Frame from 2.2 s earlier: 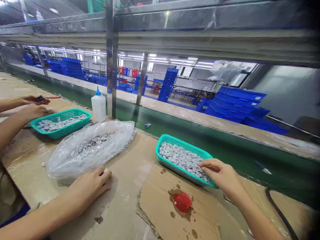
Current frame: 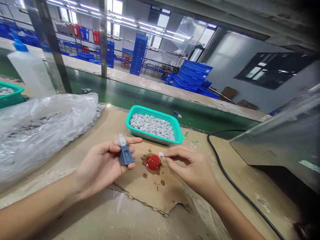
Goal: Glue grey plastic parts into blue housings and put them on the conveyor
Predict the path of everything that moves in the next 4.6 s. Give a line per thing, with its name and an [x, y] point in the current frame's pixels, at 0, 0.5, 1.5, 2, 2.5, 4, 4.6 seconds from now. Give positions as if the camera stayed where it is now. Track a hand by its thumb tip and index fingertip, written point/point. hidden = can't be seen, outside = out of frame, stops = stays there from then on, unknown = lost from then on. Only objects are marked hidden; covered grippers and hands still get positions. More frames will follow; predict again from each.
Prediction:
blue housing with grey tip: [125, 152] [132, 147] [141, 168] [143, 174] [141, 171] [123, 136] hidden
small grey plastic part: [162, 155] [158, 161] [167, 159] [155, 173] [148, 176] hidden hidden
left hand: [123, 148]/[139, 139] [132, 147]/[136, 138] [147, 175]/[135, 165] [148, 183]/[136, 172] [149, 178]/[142, 165] [124, 135]/[127, 140] [121, 98]/[120, 93]
right hand: [169, 157]/[164, 158] [166, 164]/[160, 167] [172, 164]/[167, 166] [166, 178]/[157, 176] [161, 192]/[147, 182] [169, 149]/[167, 138] [169, 134]/[160, 132]

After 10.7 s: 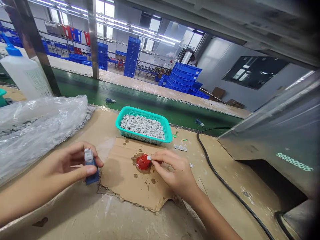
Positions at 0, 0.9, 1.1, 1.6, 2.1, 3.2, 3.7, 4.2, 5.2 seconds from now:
blue housing with grey tip: hidden [122, 147] [120, 147] [126, 155] [126, 157] [102, 68] [68, 75] stops
blue housing with grey tip: [110, 101] [110, 101] [110, 101] [110, 101] [110, 101] [110, 101] hidden hidden [119, 141]
small grey plastic part: [150, 158] [150, 154] [147, 155] [148, 149] [134, 156] hidden hidden hidden hidden
right hand: [155, 160]/[149, 160] [159, 157]/[153, 158] [158, 156]/[152, 157] [155, 155]/[149, 154] [142, 158]/[134, 158] [165, 115]/[160, 108] unknown

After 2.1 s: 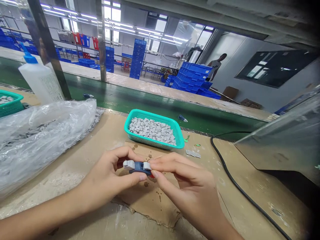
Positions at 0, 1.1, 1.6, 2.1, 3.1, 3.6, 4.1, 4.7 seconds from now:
blue housing with grey tip: [138, 167] [111, 72] [78, 80] [78, 80] [78, 80] [78, 80] [78, 80] hidden
blue housing with grey tip: [89, 96] [89, 96] hidden hidden [129, 147] [130, 155] [132, 161] [117, 141]
small grey plastic part: hidden hidden hidden hidden hidden [146, 154] [150, 162] [160, 164]
left hand: [146, 173]/[142, 169] [118, 84]/[118, 83] unknown
right hand: [155, 169]/[147, 168] [176, 119]/[170, 112] unknown

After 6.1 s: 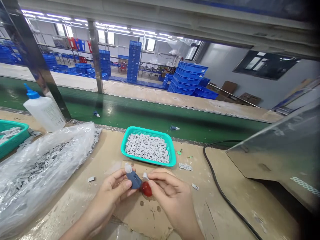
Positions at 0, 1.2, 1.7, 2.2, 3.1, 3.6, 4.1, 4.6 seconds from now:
blue housing with grey tip: [133, 177] [106, 106] [101, 108] [101, 108] [101, 108] [101, 108] hidden hidden
blue housing with grey tip: [96, 114] [96, 114] hidden hidden hidden outside [123, 207] [127, 193]
blue housing with grey tip: [174, 128] [174, 128] [174, 128] [174, 128] [123, 151] [103, 160] stops
left hand: [132, 178]/[135, 168] [114, 115]/[113, 113] unknown
right hand: [152, 180]/[148, 178] [167, 154]/[161, 149] [166, 153]/[158, 153] [162, 149]/[159, 153] [152, 187]/[154, 188] outside [162, 191]/[158, 192] [160, 191]/[154, 192]

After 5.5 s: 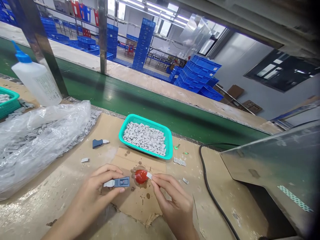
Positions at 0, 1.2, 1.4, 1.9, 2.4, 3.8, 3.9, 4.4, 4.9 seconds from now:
blue housing with grey tip: [118, 182] [126, 181] [115, 161] [107, 124] [102, 98] stops
blue housing with grey tip: [99, 143] [99, 143] [99, 143] [99, 143] [103, 145] [121, 178] [121, 176] [123, 173] [130, 182]
small grey plastic part: [150, 175] [129, 183] hidden hidden hidden hidden hidden hidden hidden
small grey plastic part: hidden hidden hidden hidden hidden [148, 176] [147, 176] [151, 175] [141, 181]
left hand: [124, 185]/[127, 181] [127, 180]/[129, 171] [115, 155]/[120, 148] [134, 103]/[133, 98] [101, 149]/[107, 141] [124, 182]/[125, 170] [125, 179]/[126, 169] [127, 175]/[124, 164] [131, 184]/[131, 167]
right hand: [157, 181]/[151, 182] [137, 202]/[128, 192] [151, 174]/[145, 163] [152, 139]/[153, 135] [161, 140]/[158, 140] [152, 180]/[148, 182] [151, 180]/[147, 182] [156, 179]/[152, 182] [145, 187]/[143, 185]

